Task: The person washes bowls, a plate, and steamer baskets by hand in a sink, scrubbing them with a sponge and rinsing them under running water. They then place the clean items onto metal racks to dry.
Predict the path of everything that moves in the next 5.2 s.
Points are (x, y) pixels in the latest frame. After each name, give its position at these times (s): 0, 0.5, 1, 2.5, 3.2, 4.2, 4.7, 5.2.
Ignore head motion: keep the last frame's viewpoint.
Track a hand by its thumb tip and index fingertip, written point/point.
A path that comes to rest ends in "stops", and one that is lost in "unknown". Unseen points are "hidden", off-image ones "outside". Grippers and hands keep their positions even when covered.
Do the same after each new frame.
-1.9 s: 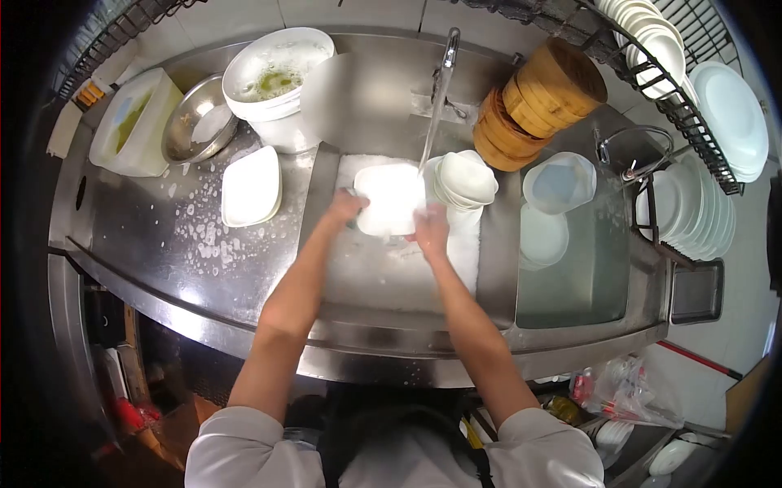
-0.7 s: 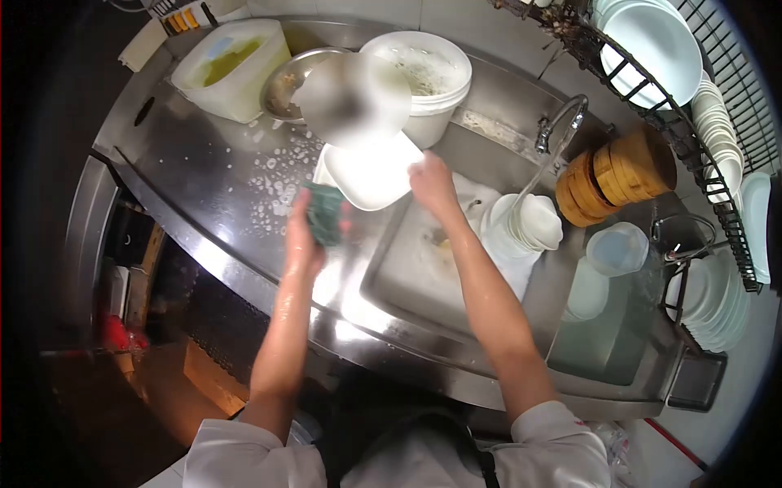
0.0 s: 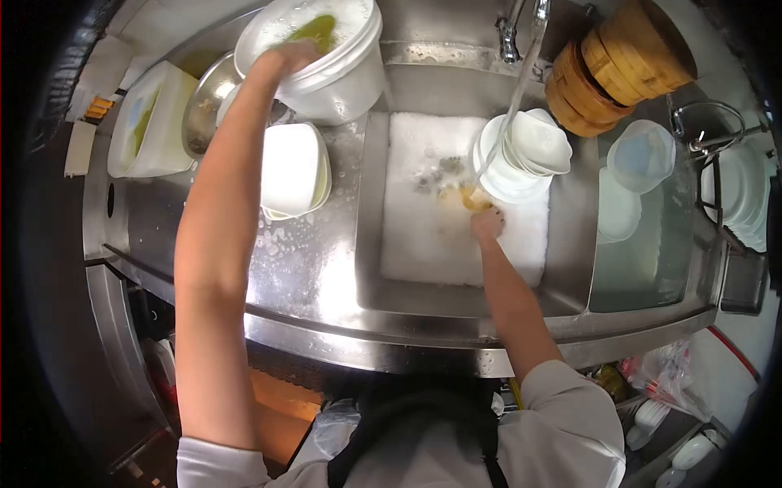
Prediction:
blue and green sponge: hidden hidden (390, 53) (433, 177) (376, 74) (290, 45) stops
white square bowl: hidden (452, 164) (497, 137) (479, 154) (441, 165) (380, 199) (665, 244) (650, 222)
stack of white square dishes: (305, 181) (305, 181) (305, 181) (305, 181) (305, 181) (363, 230) (641, 240) (641, 224)
left hand: (328, 67)/(324, 61) (329, 57)/(317, 49) (399, 80)/(396, 39) (449, 175)/(438, 170) (386, 86)/(370, 56) (320, 207)/(332, 193) (540, 146)/(507, 156) (529, 148)/(502, 147)
right hand: (476, 208)/(488, 205) (475, 174)/(479, 164) (515, 159)/(518, 153) (504, 178)/(505, 174) (466, 179)/(459, 182) (400, 206)/(395, 180) (659, 254)/(652, 245) (642, 238)/(644, 232)

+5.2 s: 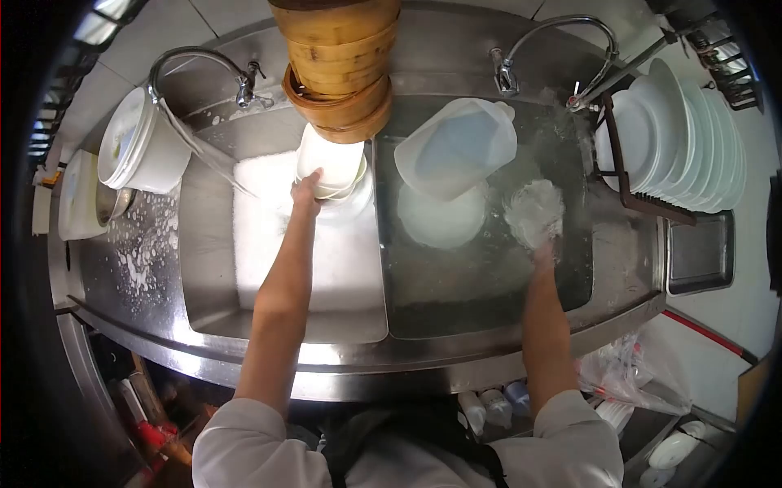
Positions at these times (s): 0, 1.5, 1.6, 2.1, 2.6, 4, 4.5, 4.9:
stack of small white bowls: (332, 160) (326, 165) (322, 176) (325, 231) (542, 198) hidden hidden hidden
large bamboo steamer basket: (340, 115) (340, 115) (340, 115) (340, 115) (340, 115) (344, 123) (347, 222) (308, 219)
bamboo steamer basket: (338, 73) (338, 73) (338, 73) (338, 73) (338, 73) (331, 88) (322, 157) (260, 226)
bamboo steamer basket: (335, 12) (335, 12) (335, 12) (335, 12) (335, 12) (346, 4) (249, 204) (245, 185)
bamboo steamer basket: (337, 45) (337, 45) (337, 45) (337, 45) (337, 45) (347, 55) (263, 223) (245, 246)
left hand: (320, 171)/(306, 175) (306, 172)/(313, 157) (301, 182)/(307, 165) (287, 229)/(289, 188) (492, 256)/(485, 230) (283, 73)/(277, 45) (206, 249)/(201, 234) (185, 219)/(187, 211)
right hand: (525, 234)/(531, 226) (340, 186)/(353, 182) (338, 195)/(348, 189) (351, 245)/(355, 220) (542, 215)/(537, 207) (377, 130)/(354, 131) (356, 216)/(340, 196) (288, 212)/(299, 220)

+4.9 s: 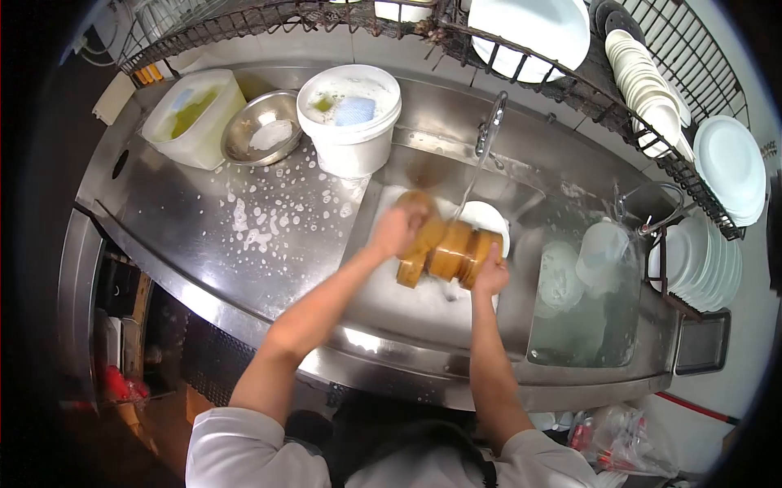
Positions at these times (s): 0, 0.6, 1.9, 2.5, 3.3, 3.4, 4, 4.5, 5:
blue and green sponge: (354, 111) (392, 84) (490, 246) (405, 118) (382, 93) (424, 159) (455, 236) (353, 107) (424, 165)
large bamboo steamer basket: (483, 260) (443, 230) (522, 275) (600, 248) (560, 222) stops
small dark bamboo steamer basket: (462, 254) hidden hidden (450, 256) (443, 240) (448, 232) (450, 241) (576, 231) (576, 231)
bamboo steamer basket: (447, 250) (424, 273) (424, 273) (424, 273) (424, 273) (424, 273) (424, 273) (422, 277) (437, 223)
bamboo steamer basket: (413, 261) (390, 292) stops
left hand: (416, 215)/(416, 209) (399, 108)/(391, 90) (483, 258)/(489, 245) (409, 121)/(400, 108) (392, 110)/(391, 93) (422, 167)/(423, 146) (453, 240)/(456, 235) (351, 110)/(351, 96) (416, 170)/(415, 151)
right hand: (495, 249)/(488, 258) (483, 240)/(465, 232) (538, 256)/(516, 255) (580, 264)/(569, 254) (474, 242)/(461, 237) (478, 239)/(465, 230) (485, 246)/(470, 241) (427, 263)/(439, 268) (475, 231)/(459, 223)

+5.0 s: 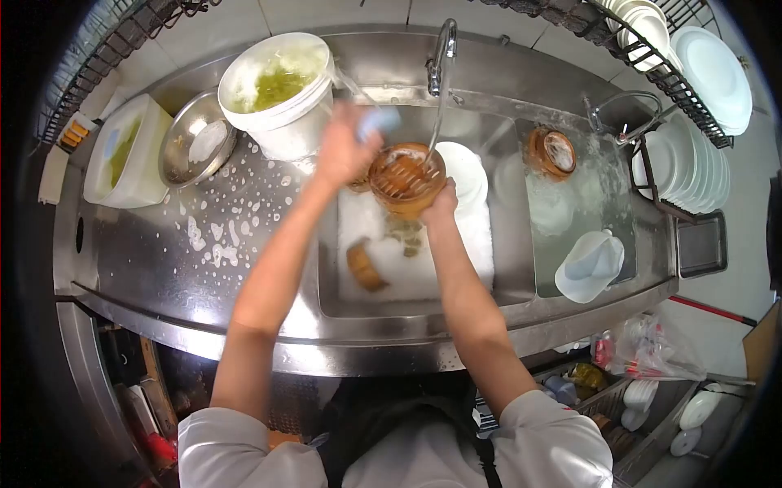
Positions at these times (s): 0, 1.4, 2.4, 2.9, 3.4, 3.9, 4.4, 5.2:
blue and green sponge: (378, 123) (283, 64) (415, 169) (398, 176) (384, 181) (371, 182) (427, 214) (360, 143)
bamboo steamer basket: (358, 181) (372, 181) (477, 171) (550, 158) stops
bamboo steamer basket: hidden hidden hidden (386, 185) (406, 192) (430, 201) (430, 214) (587, 163)
left hand: (369, 131)/(362, 110) (283, 69)/(274, 57) (418, 167)/(414, 156) (291, 98)/(290, 85) (382, 180)/(375, 164) (374, 185)/(375, 178) (432, 210)/(432, 205) (303, 60)/(293, 50)
right hand: (449, 176)/(431, 172) (384, 185)/(384, 186) (491, 184)/(477, 174) (382, 217)/(384, 214) (441, 186)/(421, 184) (453, 202)/(434, 192) (457, 203)/(447, 207) (449, 206)/(447, 203)

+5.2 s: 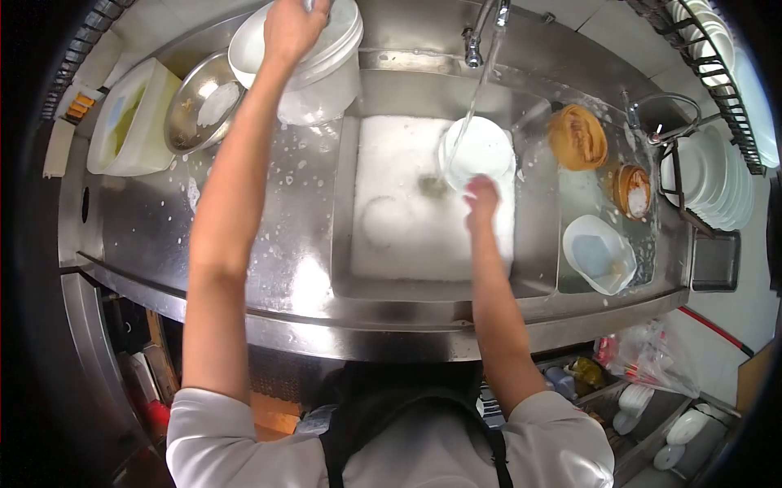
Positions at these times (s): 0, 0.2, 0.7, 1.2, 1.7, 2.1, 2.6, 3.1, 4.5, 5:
blue and green sponge: (387, 111) (366, 88) (313, 34) (382, 59) (427, 164) (434, 153) (445, 134) (462, 107) hidden hidden
bamboo steamer basket: (586, 149) (586, 149) (586, 149) (586, 149) (586, 149) (586, 149) (586, 149) (586, 149) (590, 165) (582, 173)
bamboo steamer basket: (385, 220) (385, 220) (400, 195) (450, 151) (459, 178) (449, 182) (480, 188) (584, 189) (567, 235) (669, 232)
left hand: (326, 16)/(315, 6) (316, 61)/(312, 54) (310, 35)/(304, 20) (378, 77)/(372, 45) (421, 170)/(424, 158) (420, 149)/(441, 153) (482, 173)/(487, 160) (456, 85)/(458, 84) (581, 188)/(581, 180) (602, 160)/(599, 163)
right hand: (477, 186)/(474, 183) (384, 238)/(387, 232) (410, 209)/(422, 208) (481, 136)/(467, 144) (498, 170)/(477, 163) (485, 177)/(477, 176) (529, 171)/(496, 163) (608, 192)/(583, 196) (585, 226)/(580, 223) (670, 243)/(661, 231)

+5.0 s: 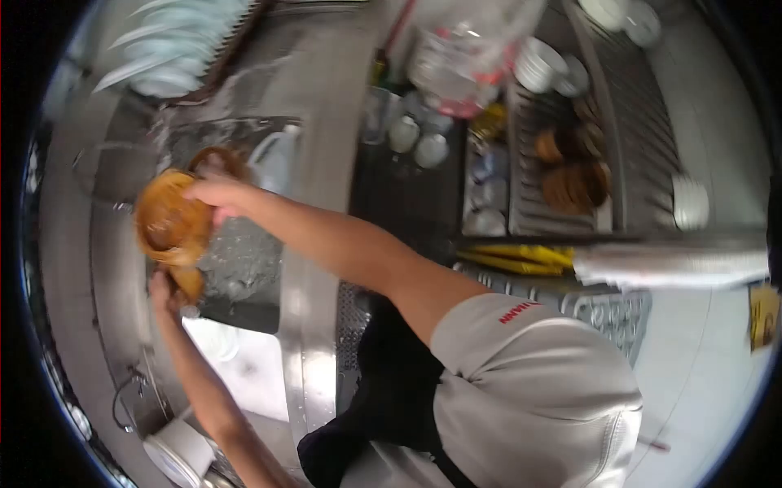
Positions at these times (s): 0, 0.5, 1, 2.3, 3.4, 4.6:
large bamboo steamer basket: (217, 168) (217, 168) (217, 168) (217, 168) (207, 151) (222, 92)
bamboo steamer basket: (183, 278) (320, 67) (485, 38) (578, 146) hidden (584, 125)
bamboo steamer basket: (170, 197) (170, 197) (170, 197) (170, 197) (186, 213) (557, 125)
bamboo steamer basket: (174, 217) (495, 144) (568, 135) (565, 128) stops
left hand: (165, 264)/(171, 257) (246, 121)/(237, 107) (429, 76)/(436, 66) (251, 162)/(241, 149) (203, 211)/(199, 208) (222, 116)/(214, 102)
right hand: (190, 197)/(192, 195) (498, 152)/(492, 153) (577, 143)/(569, 149) (581, 155)/(590, 159) (213, 165)/(201, 155) (547, 144)/(561, 138)

